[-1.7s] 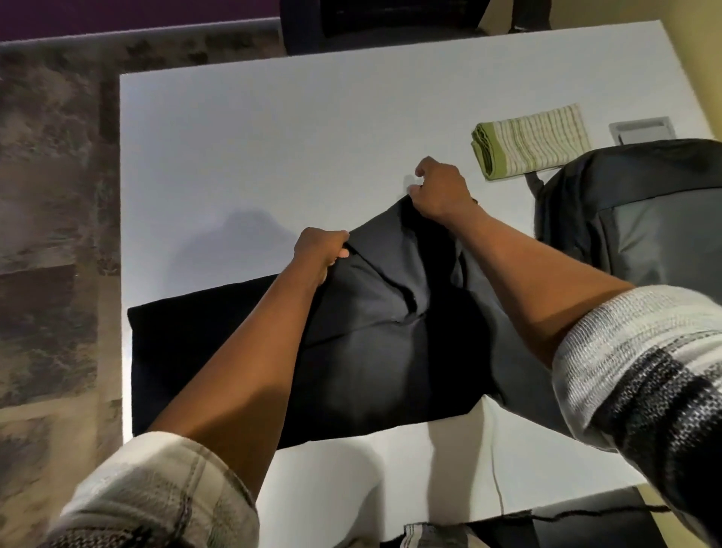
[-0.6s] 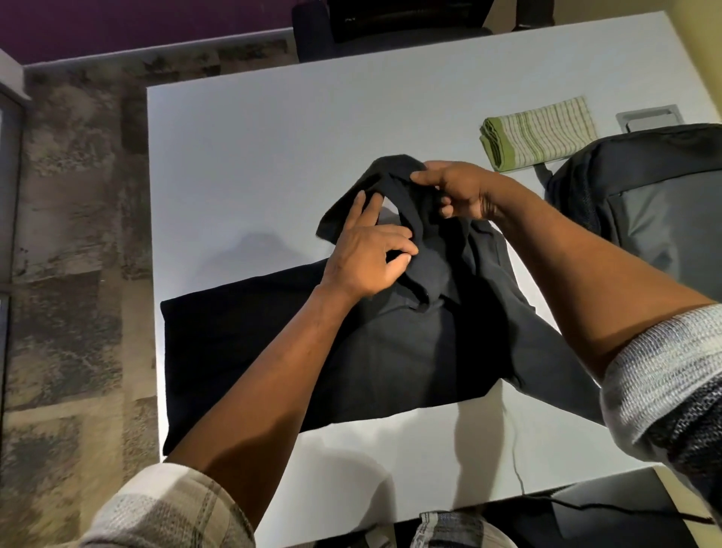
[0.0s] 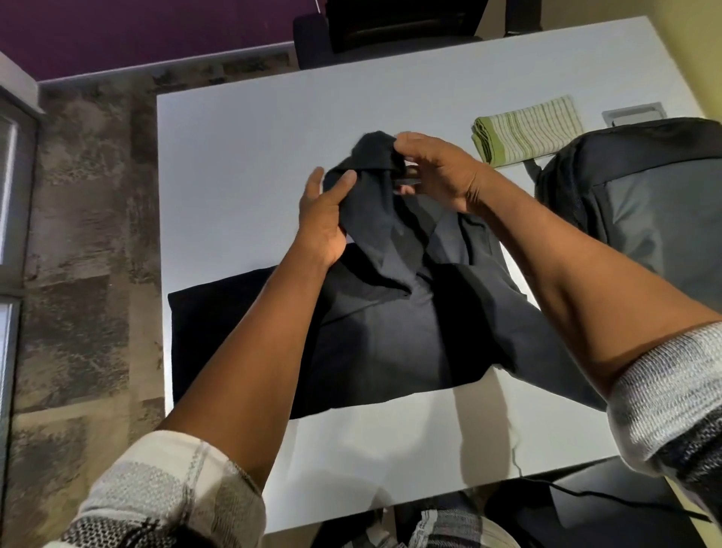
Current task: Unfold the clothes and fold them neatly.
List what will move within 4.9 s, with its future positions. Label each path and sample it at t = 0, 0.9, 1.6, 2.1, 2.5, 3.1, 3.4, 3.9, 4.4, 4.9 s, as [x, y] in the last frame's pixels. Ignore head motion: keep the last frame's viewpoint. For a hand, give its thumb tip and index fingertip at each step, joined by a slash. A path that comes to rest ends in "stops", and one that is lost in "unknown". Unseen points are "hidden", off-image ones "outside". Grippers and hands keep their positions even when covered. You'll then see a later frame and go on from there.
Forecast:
black long-sleeved shirt: [367, 316] [350, 320] [352, 317] [350, 315] [343, 317] [349, 320] [347, 320] [352, 320] [354, 320] [358, 324]
left hand: [358, 174]/[338, 173] [224, 311]/[206, 297] [184, 328]/[174, 318] [185, 328]/[177, 318] [132, 293]/[139, 297] [195, 301]/[171, 287] [292, 298]/[265, 272] [325, 323]/[322, 295] [271, 347]/[258, 313] [339, 354]/[326, 331]
right hand: [390, 150]/[382, 150] [431, 297]/[422, 289] [418, 225]/[438, 228] [417, 235]/[435, 237] [424, 228]/[430, 226] [435, 240]/[440, 224] [420, 228]/[448, 212] [389, 320]/[399, 307] [434, 324]/[420, 315] [409, 332]/[402, 320]

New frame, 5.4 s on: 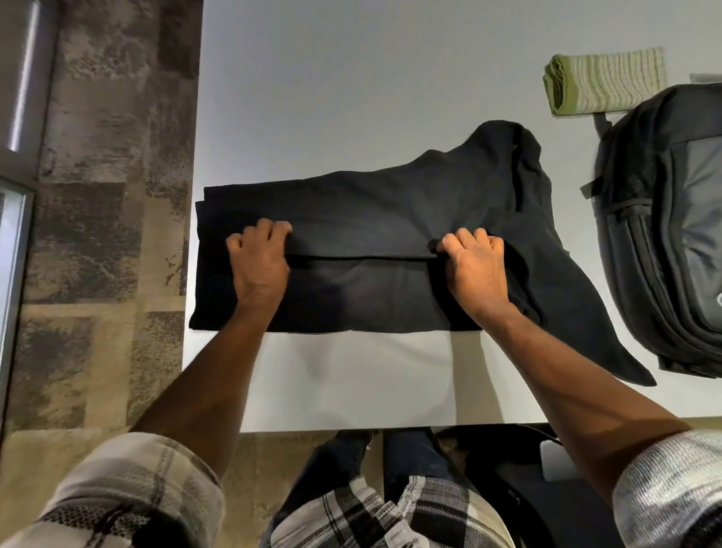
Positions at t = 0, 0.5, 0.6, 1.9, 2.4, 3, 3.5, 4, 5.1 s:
black long-sleeved shirt: [389, 249] [388, 248] [377, 252] [378, 250] [371, 244] [372, 246] [374, 248] [375, 251] [379, 264]
left hand: [271, 258]/[282, 231] [283, 261]/[285, 217] [328, 232]/[320, 195] [305, 222]/[268, 190] [332, 238]/[313, 202] [302, 238]/[280, 201] [293, 274]/[275, 238] [229, 332]/[227, 339] [203, 322]/[213, 327]
right hand: [462, 260]/[446, 248] [421, 246]/[406, 229] [391, 223]/[387, 200] [442, 191]/[470, 166] [396, 225]/[418, 195] [412, 229]/[437, 200] [429, 259]/[441, 231] [460, 331]/[455, 346] [507, 329]/[500, 334]

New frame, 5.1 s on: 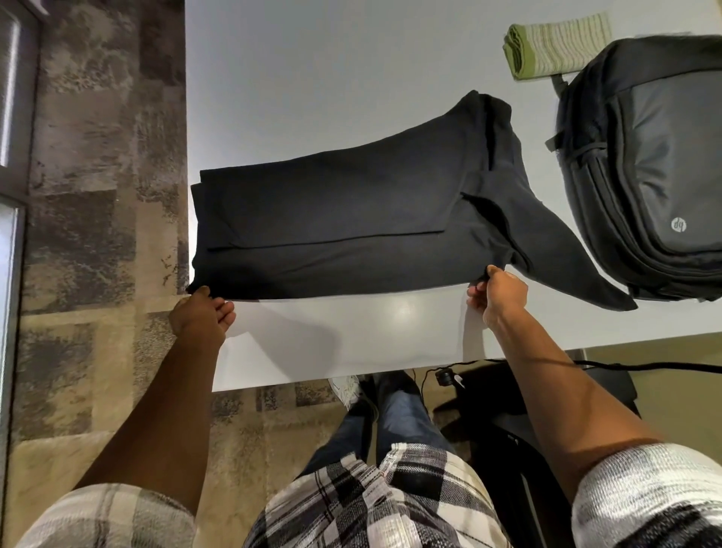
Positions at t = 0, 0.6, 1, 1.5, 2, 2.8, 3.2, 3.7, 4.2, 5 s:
black long-sleeved shirt: [367, 220] [371, 217] [371, 217] [378, 217] [381, 211] [391, 208] [378, 217] [372, 215] [376, 215] [372, 222]
left hand: [207, 288]/[216, 296] [295, 276]/[291, 269] [422, 246]/[421, 237] [521, 225]/[508, 226] [517, 206]/[512, 221] [439, 255]/[428, 257] [327, 226]/[316, 229] [302, 238]/[294, 241] [265, 201]/[261, 199] [213, 254]/[202, 238]
right hand: [489, 272]/[482, 277] [477, 241]/[473, 252] [559, 252]/[564, 243] [560, 277]/[586, 265] [601, 248]/[602, 266] [501, 250]/[487, 275] [513, 233]/[522, 230] [520, 202]/[513, 213] [511, 211]/[508, 204] [500, 249]/[497, 248]

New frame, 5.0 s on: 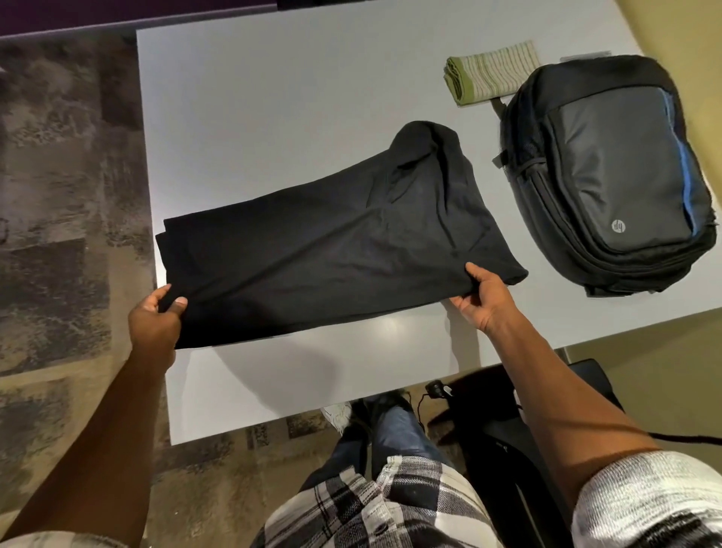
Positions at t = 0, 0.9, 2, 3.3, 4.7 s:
left hand: [182, 300]/[170, 286] [233, 250]/[216, 230] [404, 198]/[405, 171] [428, 188]/[431, 154] [392, 216]/[397, 198]
right hand: [460, 266]/[459, 264] [434, 220]/[440, 231] [419, 138]/[434, 129] [448, 171]/[449, 176] [431, 202]/[434, 184]

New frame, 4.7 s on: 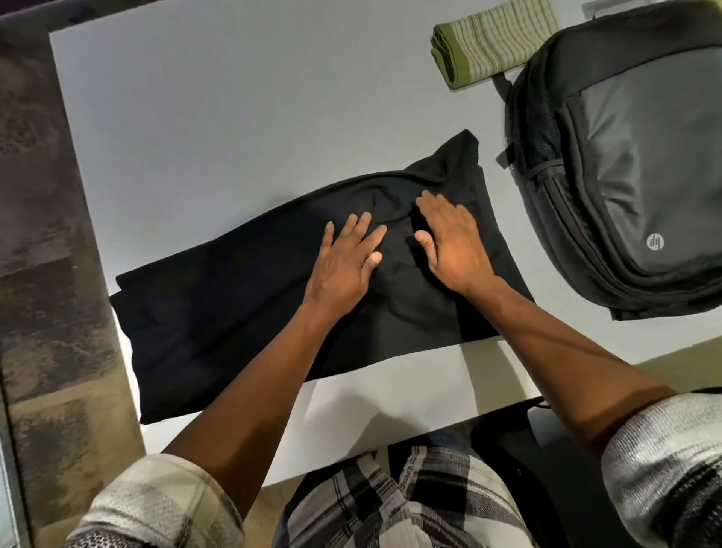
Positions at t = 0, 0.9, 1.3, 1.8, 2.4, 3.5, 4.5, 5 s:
black long-sleeved shirt: [316, 288] [320, 283] [332, 276] [324, 283] [305, 297] [292, 305] [296, 300] [271, 313]
left hand: [374, 253]/[379, 228] [371, 261]/[375, 244] [352, 304]/[323, 267] [253, 336]/[216, 308] [140, 338]/[101, 319] [144, 319]/[97, 309] [138, 320]/[130, 308] [101, 292]/[100, 278]
right hand: [420, 230]/[423, 203] [461, 249]/[458, 243] [375, 301]/[374, 259] [373, 288]/[382, 247] [222, 347]/[231, 333] [186, 385]/[201, 366] [167, 378]/[166, 361] [112, 378]/[120, 373]

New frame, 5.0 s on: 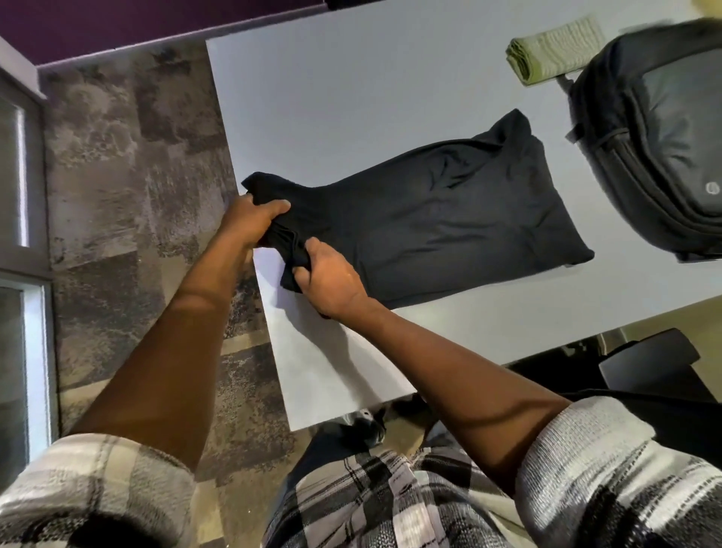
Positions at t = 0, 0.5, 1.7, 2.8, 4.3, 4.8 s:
black long-sleeved shirt: [423, 220] [501, 202] [482, 206] [456, 225] [458, 229] [454, 233]
left hand: [288, 201]/[274, 200] [451, 104]/[436, 104] [476, 207]/[453, 177] [418, 210]/[404, 218] [420, 314]/[414, 262] [395, 293]/[399, 270]
right hand: [297, 266]/[304, 262] [468, 173]/[484, 179] [492, 217]/[502, 184] [484, 233]/[493, 205] [462, 326]/[474, 271] [506, 310]/[495, 290]

